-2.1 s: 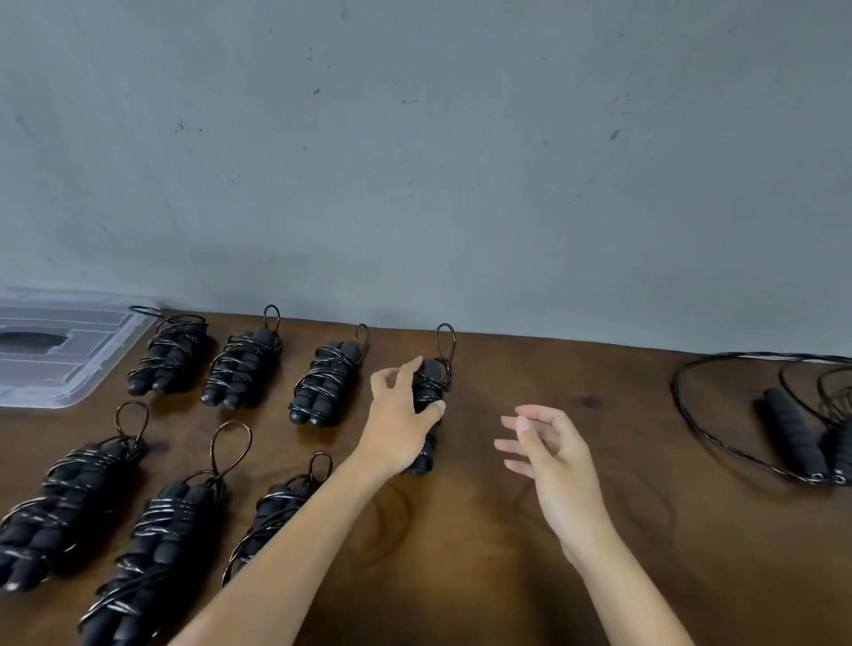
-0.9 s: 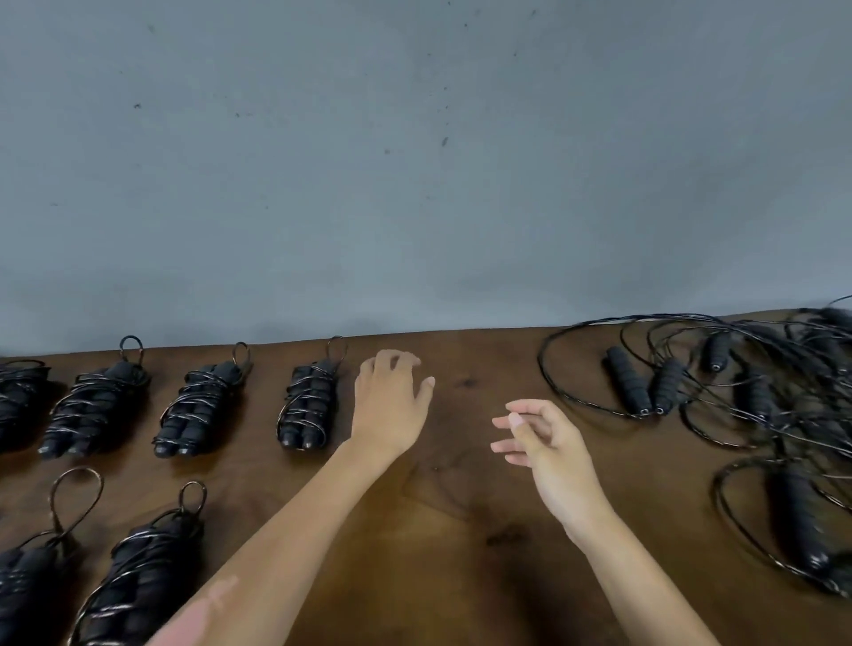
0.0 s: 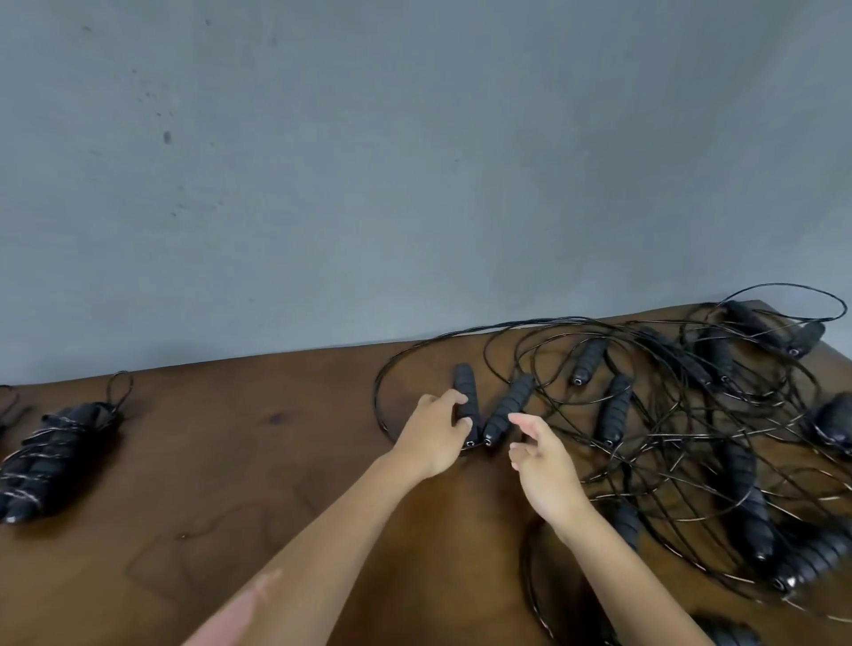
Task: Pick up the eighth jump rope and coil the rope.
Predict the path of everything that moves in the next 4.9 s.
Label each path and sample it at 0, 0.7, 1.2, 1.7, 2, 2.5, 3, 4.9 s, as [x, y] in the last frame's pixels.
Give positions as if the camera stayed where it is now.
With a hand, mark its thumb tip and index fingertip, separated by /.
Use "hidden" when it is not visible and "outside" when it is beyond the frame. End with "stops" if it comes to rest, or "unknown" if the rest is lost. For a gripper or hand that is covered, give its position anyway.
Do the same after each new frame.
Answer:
black jump rope with foam handles: [487, 406] [496, 397] [480, 406] [489, 397] [483, 394] [488, 388] [482, 400] [436, 524]
left hand: [467, 415]/[467, 396] [518, 428]/[469, 392] [486, 440]/[474, 425] [512, 428]/[519, 410] [511, 434]/[527, 400] [521, 443]/[548, 399] [532, 450]/[546, 435] [448, 588]/[434, 560]
right hand: [520, 449]/[507, 414] [522, 431]/[514, 399] [540, 429]/[530, 400] [502, 368]/[492, 355] [490, 359]/[486, 331] [497, 346]/[489, 311] [471, 363]/[479, 308] [426, 456]/[430, 449]

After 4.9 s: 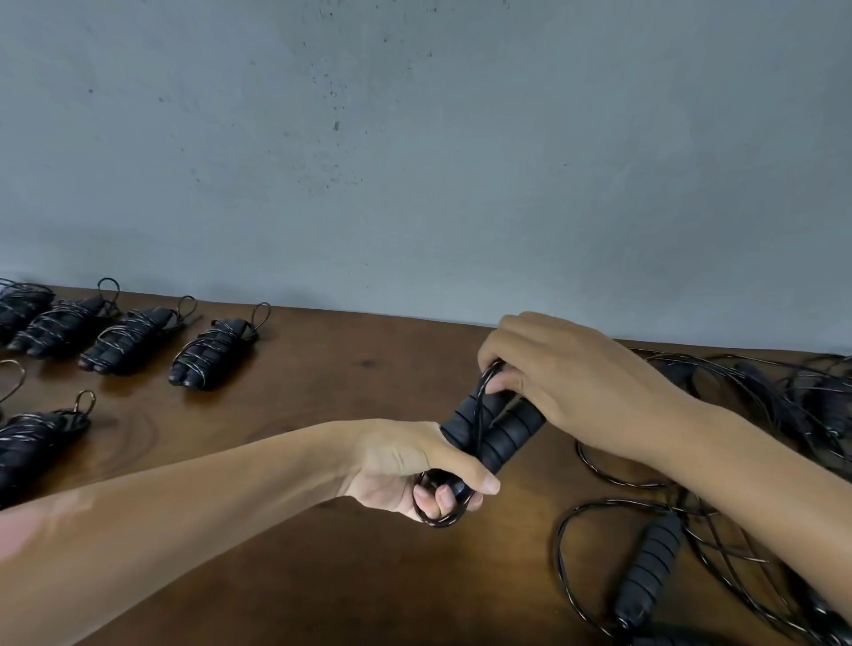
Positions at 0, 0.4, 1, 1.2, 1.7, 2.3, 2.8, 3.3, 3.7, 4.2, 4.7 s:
black jump rope with foam handles: [487, 437] [514, 478] [439, 383] [377, 364] [312, 372] [345, 423] [333, 430] [276, 361] [244, 351] [276, 394] [289, 400]
right hand: [490, 377]/[494, 378] [454, 402]/[461, 391] [460, 423]/[453, 448] [438, 437]/[415, 437] [394, 428]/[400, 441] [356, 379]/[322, 372] [338, 357]/[328, 361] [296, 384]/[280, 421] [294, 407]/[296, 423] [285, 363]/[266, 369] [312, 342]/[314, 346]

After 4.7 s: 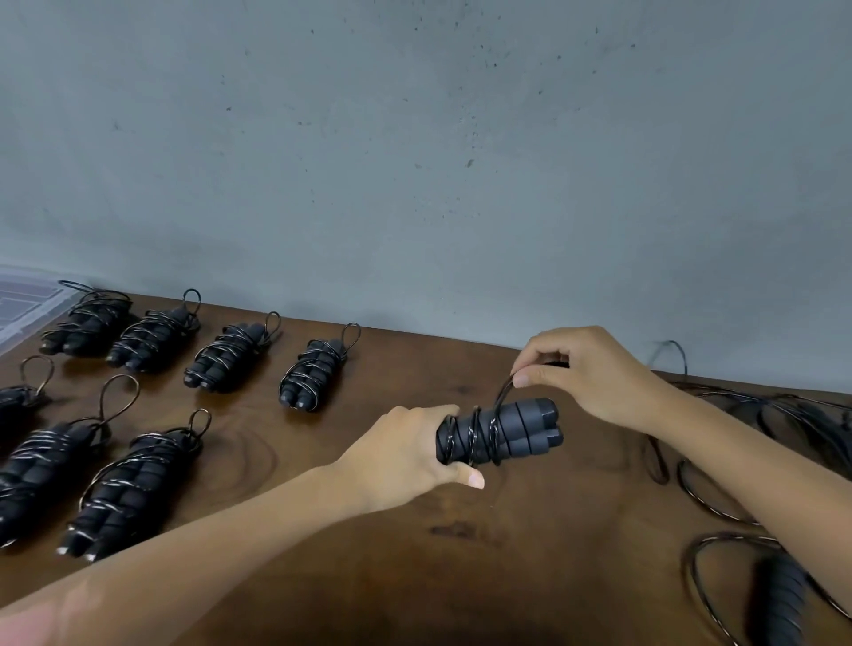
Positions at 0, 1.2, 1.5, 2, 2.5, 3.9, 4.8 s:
black jump rope with foam handles: [490, 434] [506, 390] [542, 406] [544, 410] [489, 366] [536, 438] [530, 458]
left hand: [485, 479]/[448, 451] [519, 423]/[496, 424] [539, 447]/[512, 430] [541, 456]/[526, 447] [501, 392]/[495, 408] [516, 481]/[493, 452] [538, 497]/[516, 484]
right hand: [514, 379]/[516, 383] [606, 387]/[556, 379] [598, 351]/[582, 355] [591, 359]/[567, 361] [603, 377]/[590, 392] [576, 379]/[576, 377] [529, 402]/[539, 407]

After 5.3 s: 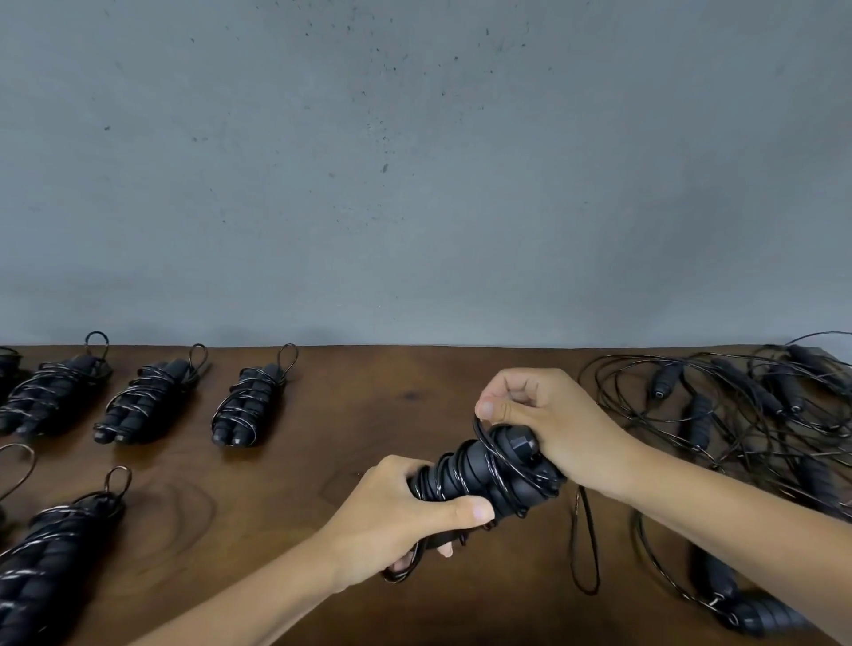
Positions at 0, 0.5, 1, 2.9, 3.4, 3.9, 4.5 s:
black jump rope with foam handles: [479, 480] [469, 472] [434, 463] [439, 440] [457, 470] [465, 489] [426, 374]
left hand: [490, 500]/[471, 510] [485, 486]/[463, 512] [449, 448]/[447, 512] [458, 435]/[433, 472] [455, 502]/[390, 480] [459, 523]/[409, 464] [440, 418]/[398, 344]
right hand: [471, 406]/[479, 421] [526, 364]/[528, 410] [540, 347]/[534, 406] unknown

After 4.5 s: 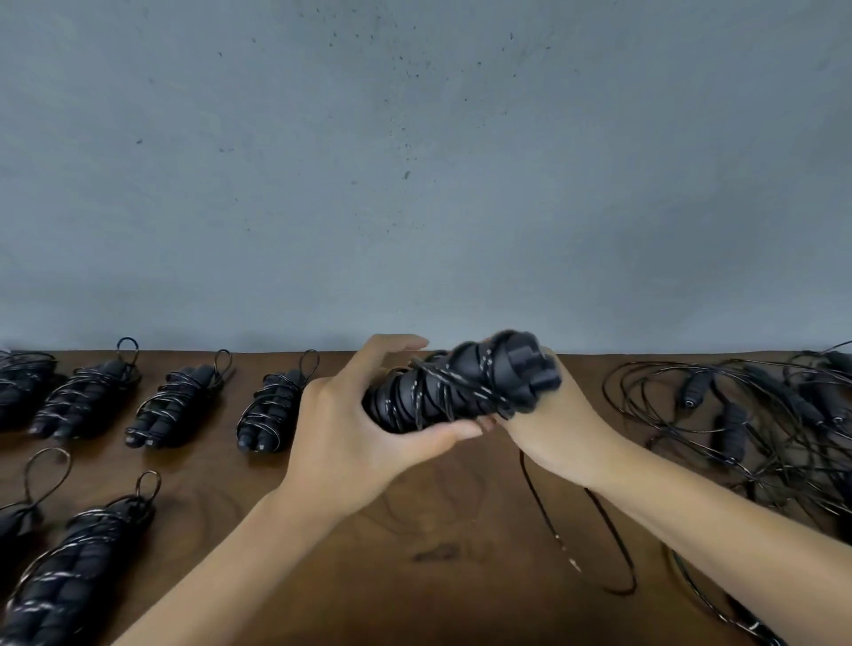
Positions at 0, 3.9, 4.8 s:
black jump rope with foam handles: [455, 386] [444, 580] [443, 516]
left hand: [473, 434]/[427, 357] [518, 569]/[492, 535] [505, 438]/[496, 449]
right hand: [486, 391]/[477, 403] [565, 588]/[574, 553] [543, 489]/[471, 440]

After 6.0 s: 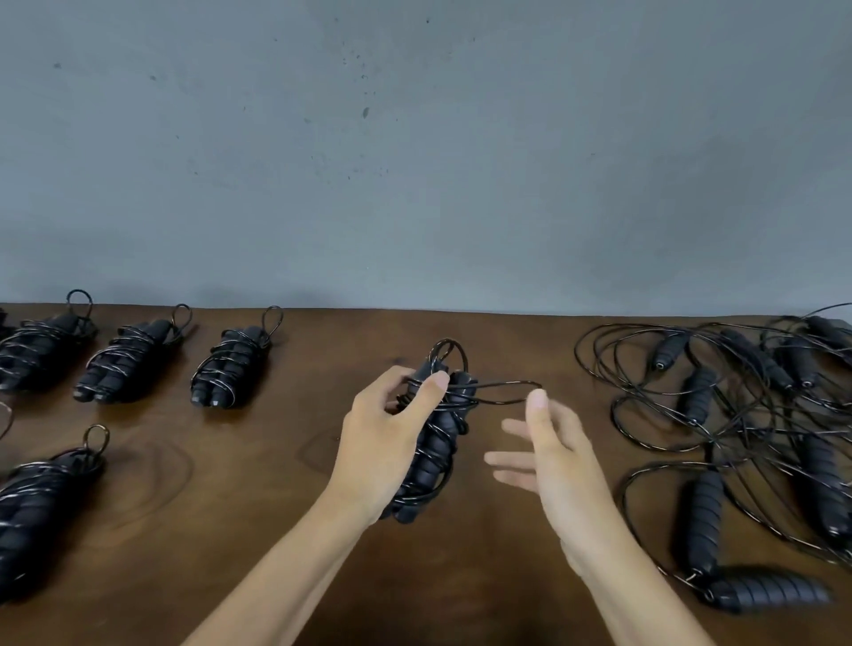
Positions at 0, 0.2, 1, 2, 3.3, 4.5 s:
black jump rope with foam handles: [430, 440] [458, 437] [540, 447] [467, 532] [130, 494] [155, 516]
left hand: [441, 368]/[447, 389] [459, 377]/[460, 391] [543, 424]/[515, 428] [472, 434]/[465, 462] [194, 493]/[147, 450] [479, 438]/[476, 435]
right hand: [534, 392]/[528, 392] [551, 395]/[515, 399] [554, 427]/[566, 451] [488, 438]/[479, 408] [228, 472]/[222, 463] [585, 478]/[575, 466]

